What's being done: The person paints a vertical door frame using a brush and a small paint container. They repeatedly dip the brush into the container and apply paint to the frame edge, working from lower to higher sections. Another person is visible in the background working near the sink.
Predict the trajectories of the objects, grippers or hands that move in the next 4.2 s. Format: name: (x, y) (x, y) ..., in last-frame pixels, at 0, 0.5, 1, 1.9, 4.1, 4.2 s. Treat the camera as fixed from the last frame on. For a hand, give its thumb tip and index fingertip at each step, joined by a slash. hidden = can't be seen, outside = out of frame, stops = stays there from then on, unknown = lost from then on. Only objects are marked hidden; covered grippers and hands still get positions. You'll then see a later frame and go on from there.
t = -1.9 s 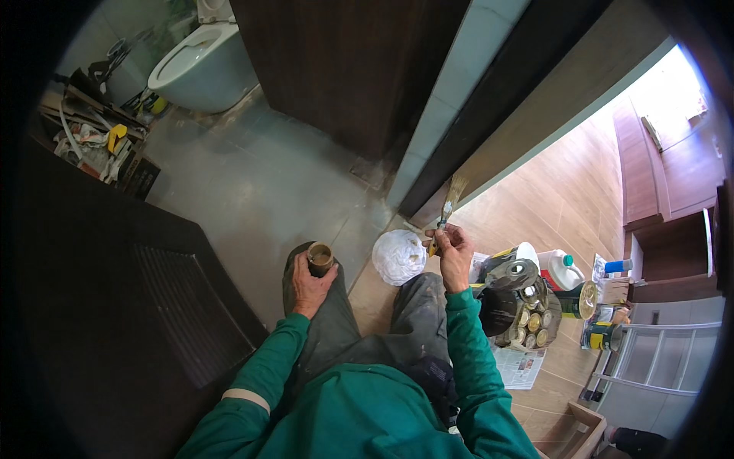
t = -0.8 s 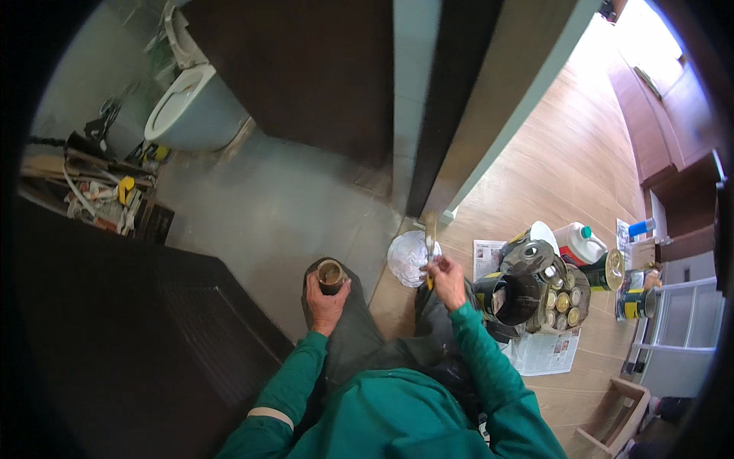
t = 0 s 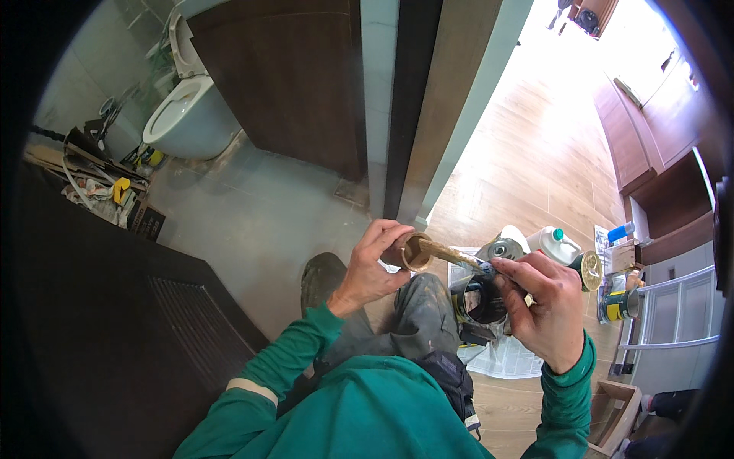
small round paint container: (409, 251) (417, 262) (407, 255) (340, 235) (312, 286) (312, 286)
paintbrush with yellow handle: (476, 265) (441, 271) (457, 282) (452, 261) (412, 238) (412, 238)
left hand: (408, 267)/(414, 228) (412, 278)/(419, 238) (408, 275)/(408, 235) (357, 249)/(341, 228) (328, 289)/(308, 282) (328, 290)/(309, 283)
right hand: (509, 284)/(501, 265) (469, 292)/(464, 279) (494, 318)/(478, 294) (462, 288)/(458, 273) (409, 241)/(404, 240) (408, 244)/(404, 242)

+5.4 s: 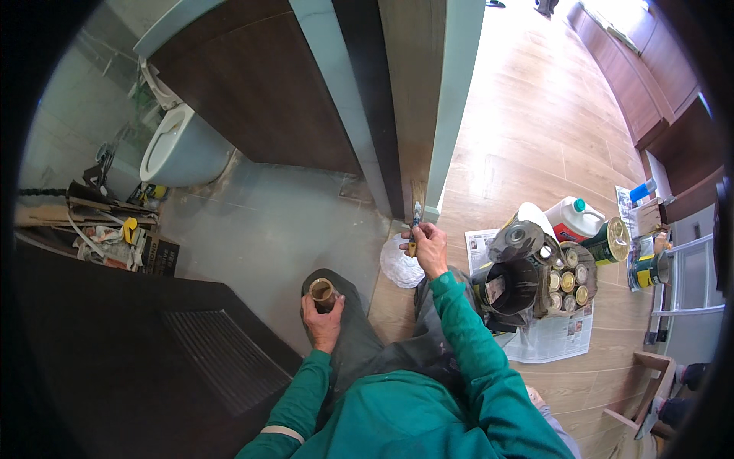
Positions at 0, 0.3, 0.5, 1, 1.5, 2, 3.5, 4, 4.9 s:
paintbrush with yellow handle: (415, 219) (415, 235) (421, 222) (422, 212) (425, 198) (421, 216) (419, 198) (425, 188) (424, 237)
right hand: (415, 226)/(411, 226) (415, 240)/(410, 243) (421, 225)/(414, 229) (418, 229)/(414, 222) (423, 217)/(416, 211) (420, 228)/(415, 226) (414, 215)/(411, 212) (422, 210)/(417, 206) (426, 242)/(421, 246)

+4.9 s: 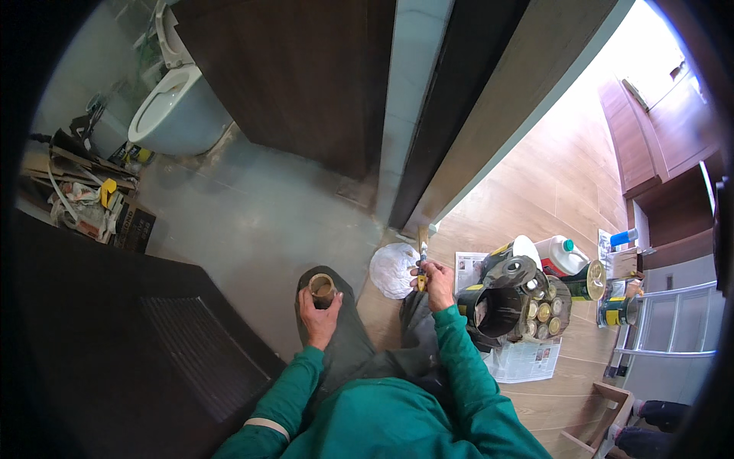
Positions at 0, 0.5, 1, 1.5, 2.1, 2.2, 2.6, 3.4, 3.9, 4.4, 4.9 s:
small round paint container: (322, 289) (328, 288) (389, 277) (405, 297) (413, 306) (411, 304) (407, 287) (406, 278) (381, 262) (312, 287) (316, 295)
paintbrush with yellow handle: (423, 254) (489, 233) (536, 303) (529, 345) (452, 345) (448, 344) (469, 335) (494, 363) (512, 348) (501, 212) (486, 165)
left hand: (339, 296)/(316, 285) (345, 293)/(322, 281) (397, 306)/(378, 255) (366, 266)/(404, 267) (382, 260)/(413, 278) (381, 260)/(411, 278) (379, 249)/(405, 264) (385, 249)/(405, 264) (353, 233)/(382, 248) (302, 271)/(318, 276) (305, 279)/(320, 287)
right hand: (425, 260)/(419, 262) (491, 259)/(478, 254) (564, 340)/(557, 325) (558, 378)/(565, 347) (454, 359)/(460, 337) (447, 356)/(455, 334) (474, 357)/(481, 333) (503, 389)/(514, 368) (521, 390)/(532, 364) (503, 264)/(502, 223) (480, 204)/(483, 174)

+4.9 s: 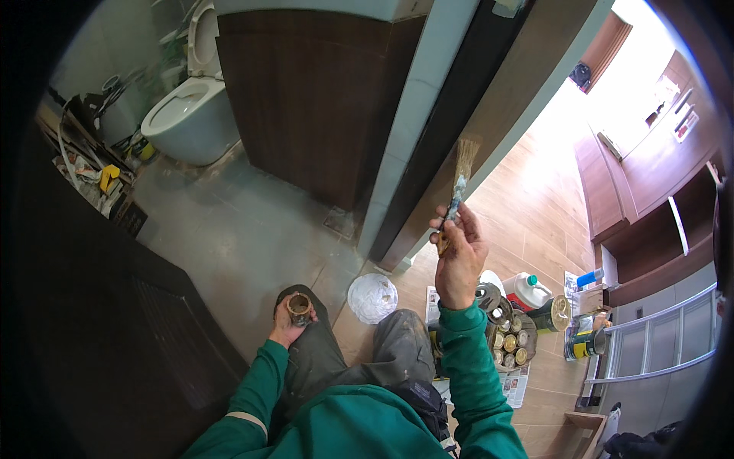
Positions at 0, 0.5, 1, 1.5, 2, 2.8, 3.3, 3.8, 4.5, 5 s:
paintbrush with yellow handle: (456, 195) (462, 185) (449, 202) (434, 221) (422, 236) (457, 184) (430, 224) (419, 266) (469, 231) (514, 164)
right hand: (450, 223)/(454, 202) (454, 211)/(460, 190) (441, 225)/(448, 207) (425, 242)/(433, 225) (414, 256)/(421, 242) (452, 208)/(454, 190) (425, 244)/(427, 229) (419, 284)/(423, 268) (485, 236)/(480, 229) (524, 163)/(517, 159)

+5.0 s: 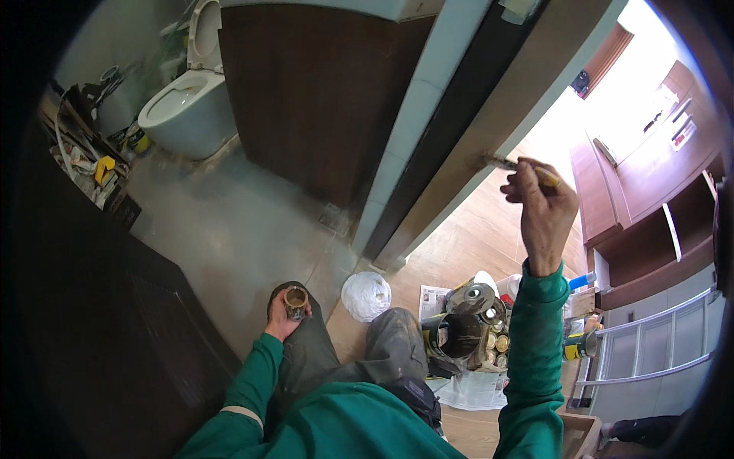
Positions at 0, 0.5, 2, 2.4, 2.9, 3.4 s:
paintbrush with yellow handle: (514, 166) (491, 221) (451, 224) (460, 211) (431, 247) (463, 214)
right hand: (524, 166)/(517, 162) (484, 259)/(486, 233) (456, 248)/(452, 230) (458, 253)/(459, 225) (435, 267)/(433, 243) (456, 253)/(462, 229)

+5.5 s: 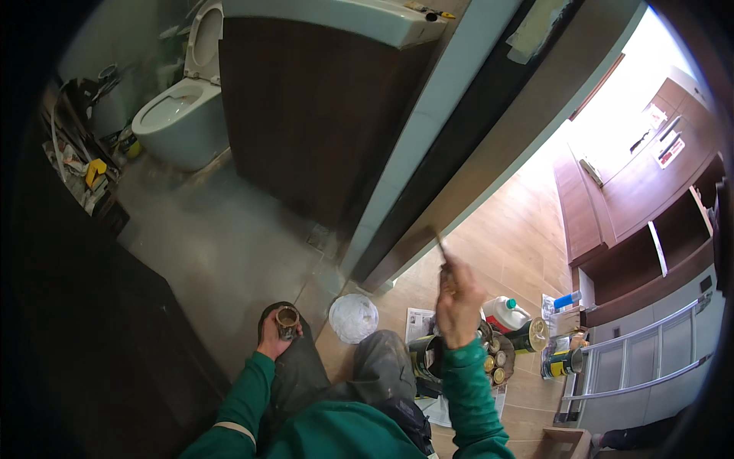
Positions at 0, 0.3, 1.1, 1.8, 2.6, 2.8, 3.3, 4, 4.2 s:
small round paint container: (287, 320) (287, 314) (287, 315) (287, 314) (360, 305) (368, 311) (370, 312) (307, 304) (278, 321)
paintbrush with yellow handle: (443, 255) (537, 235) (458, 258) (461, 271) (423, 324) (415, 323) (415, 334) (426, 310) (421, 274)
left hand: (277, 307)/(292, 313) (278, 302)/(292, 307) (277, 303)/(291, 307) (278, 301)/(292, 306) (345, 273)/(357, 290) (357, 278)/(369, 295) (357, 280)/(369, 298) (296, 280)/(314, 294) (271, 301)/(286, 313)
right hand: (441, 277)/(441, 257) (532, 268)/(540, 243) (462, 271)/(461, 257) (468, 284)/(468, 268) (456, 339)/(453, 330) (441, 338)/(436, 328) (434, 348)/(433, 336) (435, 329)/(426, 322) (422, 292)/(419, 282)

